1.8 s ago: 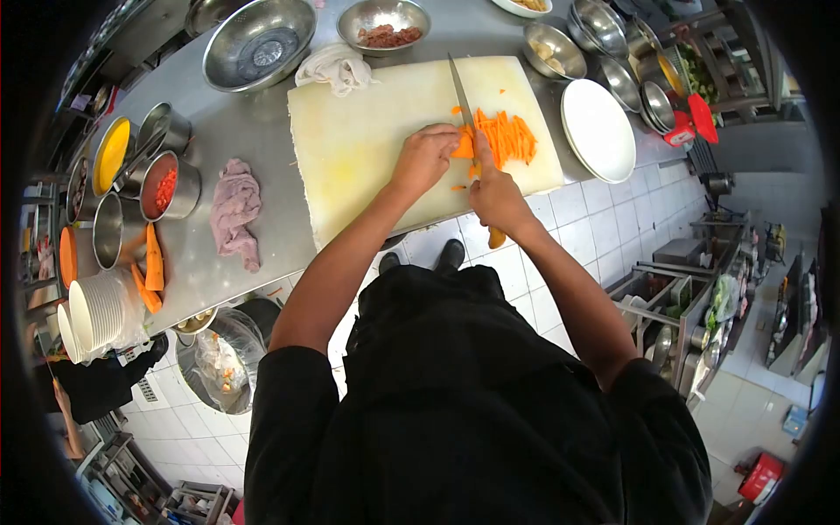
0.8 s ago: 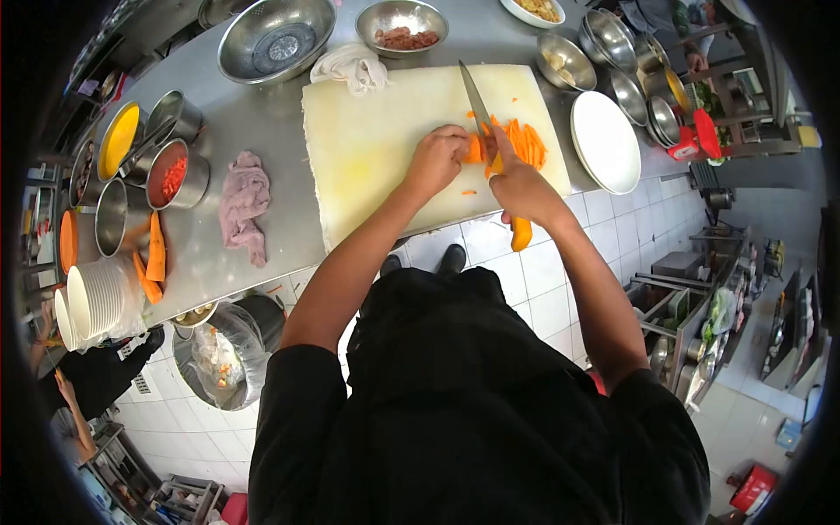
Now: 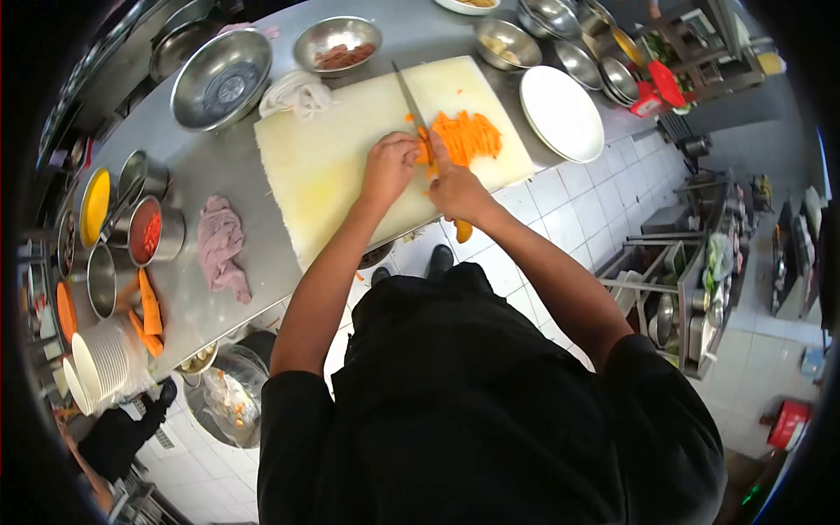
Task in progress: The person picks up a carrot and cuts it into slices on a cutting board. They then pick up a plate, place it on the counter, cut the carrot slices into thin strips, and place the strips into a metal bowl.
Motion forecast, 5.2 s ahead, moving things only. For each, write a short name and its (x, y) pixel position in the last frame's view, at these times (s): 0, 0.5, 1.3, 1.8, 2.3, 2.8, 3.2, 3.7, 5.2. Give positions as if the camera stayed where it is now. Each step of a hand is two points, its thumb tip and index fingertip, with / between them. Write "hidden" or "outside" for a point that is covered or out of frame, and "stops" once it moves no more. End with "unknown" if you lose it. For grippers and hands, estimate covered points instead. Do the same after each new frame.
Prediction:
left hand: (414, 150)/(415, 147) (395, 162)/(414, 143) (399, 155)/(410, 143) (401, 156)/(409, 147) (402, 160)/(410, 151) (403, 158)/(409, 150) (396, 155)/(396, 147) (404, 149)/(406, 145) (407, 166)/(405, 164)
right hand: (437, 183)/(440, 134) (439, 173)/(441, 131) (436, 174)/(433, 130) (437, 175)/(433, 127) (436, 176)/(431, 128) (429, 176)/(425, 127) (433, 174)/(428, 126) (425, 176)/(423, 128) (433, 185)/(430, 139)

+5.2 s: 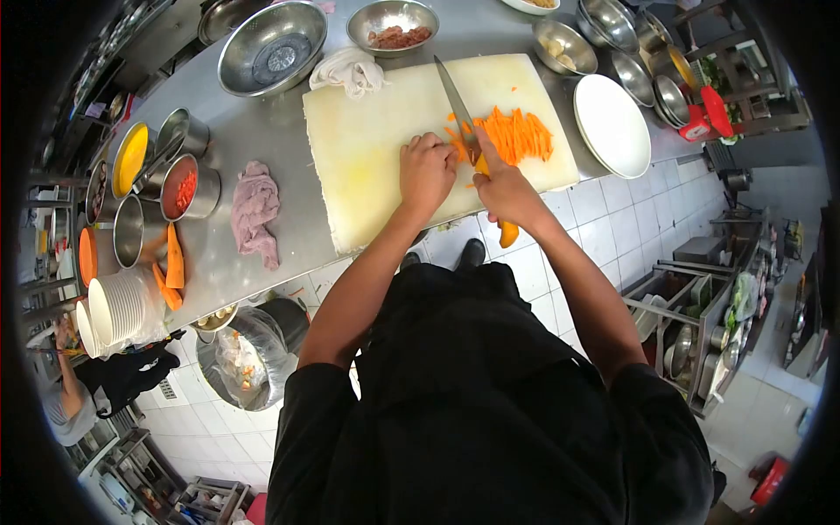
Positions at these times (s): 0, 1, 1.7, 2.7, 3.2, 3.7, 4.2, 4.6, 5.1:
knife with orange handle: (474, 147) (471, 142) (462, 156) (450, 152) (445, 154) (447, 157) (489, 129) (500, 149) (510, 156)
stack of carrot slices: (459, 150) (459, 146) (445, 164) (442, 165) (440, 166) (436, 166) hidden hidden hidden
left hand: (454, 156)/(452, 154) (452, 152)/(454, 148) (433, 166)/(432, 160) (433, 165)/(435, 163) (427, 169)/(433, 166) (426, 167)/(430, 165) (471, 154)/(464, 146) (518, 141)/(514, 136) (519, 155)/(512, 147)
right hand: (478, 179)/(480, 133) (477, 174)/(481, 126) (473, 187)/(471, 139) (458, 189)/(458, 138) (455, 188)/(454, 138) (452, 190)/(452, 138) (522, 197)/(533, 171) (540, 205)/(543, 190) (556, 196)/(553, 187)

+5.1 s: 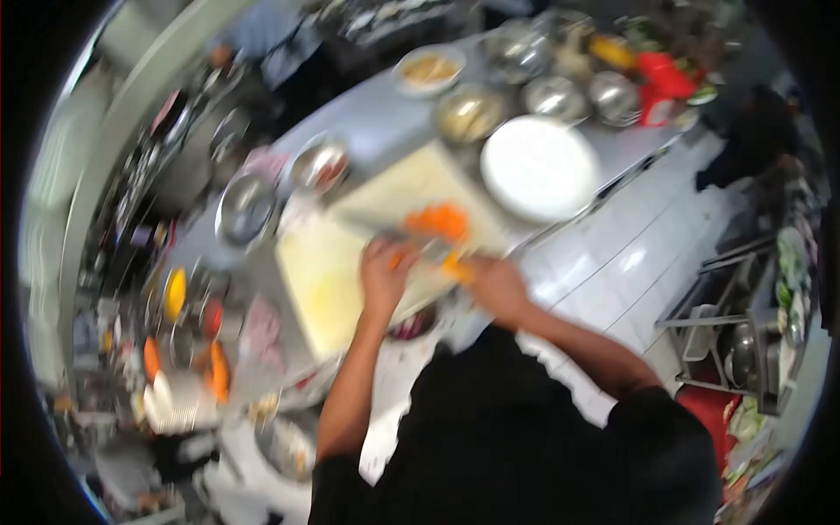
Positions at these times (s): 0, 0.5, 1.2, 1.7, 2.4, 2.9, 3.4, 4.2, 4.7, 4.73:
knife with orange handle: (430, 249) (470, 251) (466, 246) (409, 290) (336, 292) stops
deep steel pot: hidden hidden hidden hidden hidden hidden hidden (391, 344) (434, 382) (436, 380)
left hand: (414, 254)/(406, 250) (409, 215)/(405, 209) (440, 268)/(450, 227) (349, 342)/(343, 332) (348, 418)/(352, 419) (388, 418)/(390, 420) (391, 364)/(392, 364) (358, 354)/(369, 351) (415, 404)/(414, 397) (420, 405)/(417, 395)
right hand: (470, 275)/(469, 266) (503, 281)/(491, 253) (501, 267)/(486, 251) (417, 324)/(409, 294) (343, 371)/(351, 362) (404, 253)/(403, 257) (367, 256)/(366, 258) (413, 348)/(414, 344) (462, 358)/(470, 356) (461, 356)/(470, 354)

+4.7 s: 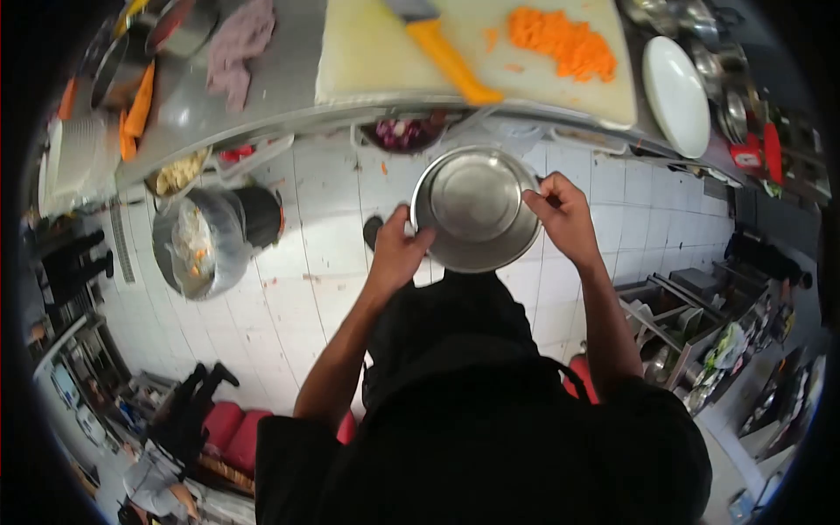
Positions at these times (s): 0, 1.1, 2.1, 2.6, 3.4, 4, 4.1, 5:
pile of carrot strips: (562, 43) (570, 29) (541, 62) (516, 160) (515, 166) (517, 177) (521, 181) (301, 132)
deep steel pot: (475, 209) (586, 174) (531, 155) (527, 158) (525, 160) (529, 174) (535, 180) (304, 108)
left hand: (428, 233)/(428, 218) (543, 266)/(539, 222) (522, 186)/(518, 172) (511, 193)/(503, 182) (508, 194)/(500, 184) (506, 206)/(502, 197) (507, 211)/(503, 201) (258, 200)/(253, 188)
right hand: (532, 196)/(546, 200) (595, 30)/(612, 27) (558, 152)/(560, 129) (513, 26)/(533, 1) (542, 52)/(539, 48) (579, 29)/(575, 17) (571, 100)/(565, 88) (301, 90)/(292, 70)

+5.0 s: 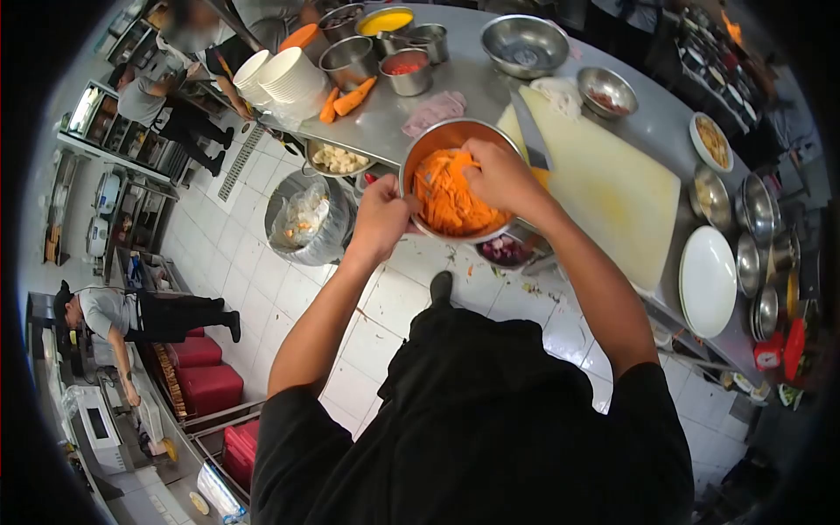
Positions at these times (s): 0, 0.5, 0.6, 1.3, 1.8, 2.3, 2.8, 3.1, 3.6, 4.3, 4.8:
pile of carrot strips: (453, 190) (444, 131) stops
deep steel pot: (462, 180) (445, 124) stops
white dish of yellow food: (711, 140) (711, 140) (711, 140) (711, 140) (711, 140) (711, 140) (711, 140) (711, 140) (709, 141) (600, 82) (197, 347)
left hand: (418, 203)/(420, 196) (417, 104)/(403, 86) (431, 105)/(426, 93) (425, 96)/(424, 97) (443, 97)/(447, 93) (435, 108)/(440, 100) (443, 107)/(442, 103) (403, 151)/(399, 149) (401, 299)/(394, 300) (349, 386)/(347, 386) (297, 457)/(300, 457)
right hand: (466, 171)/(466, 159) (436, 100)/(437, 103) (435, 98)/(438, 103) (422, 89)/(424, 96) (454, 99)/(458, 104) (451, 106)/(457, 105) (611, 90)/(607, 88) (725, 185)/(728, 176) (714, 159)/(710, 154) (638, 109)/(629, 100) (198, 336)/(203, 337)

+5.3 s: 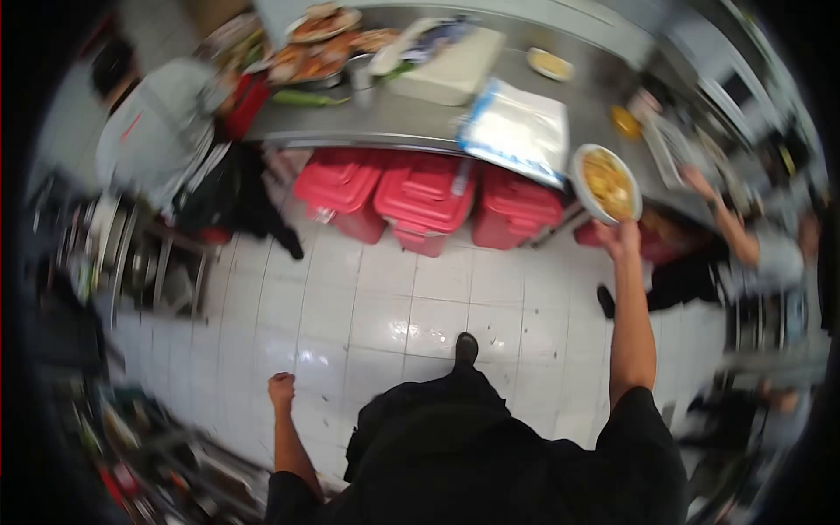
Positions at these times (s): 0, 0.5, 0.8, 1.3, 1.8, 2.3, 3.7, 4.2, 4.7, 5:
left hand: (292, 377)/(291, 375) (377, 494)/(375, 498) outside outside outside outside outside outside outside outside
right hand: (619, 209)/(609, 205) (540, 189)/(538, 188) (433, 250)/(431, 248) outside outside outside outside outside outside outside

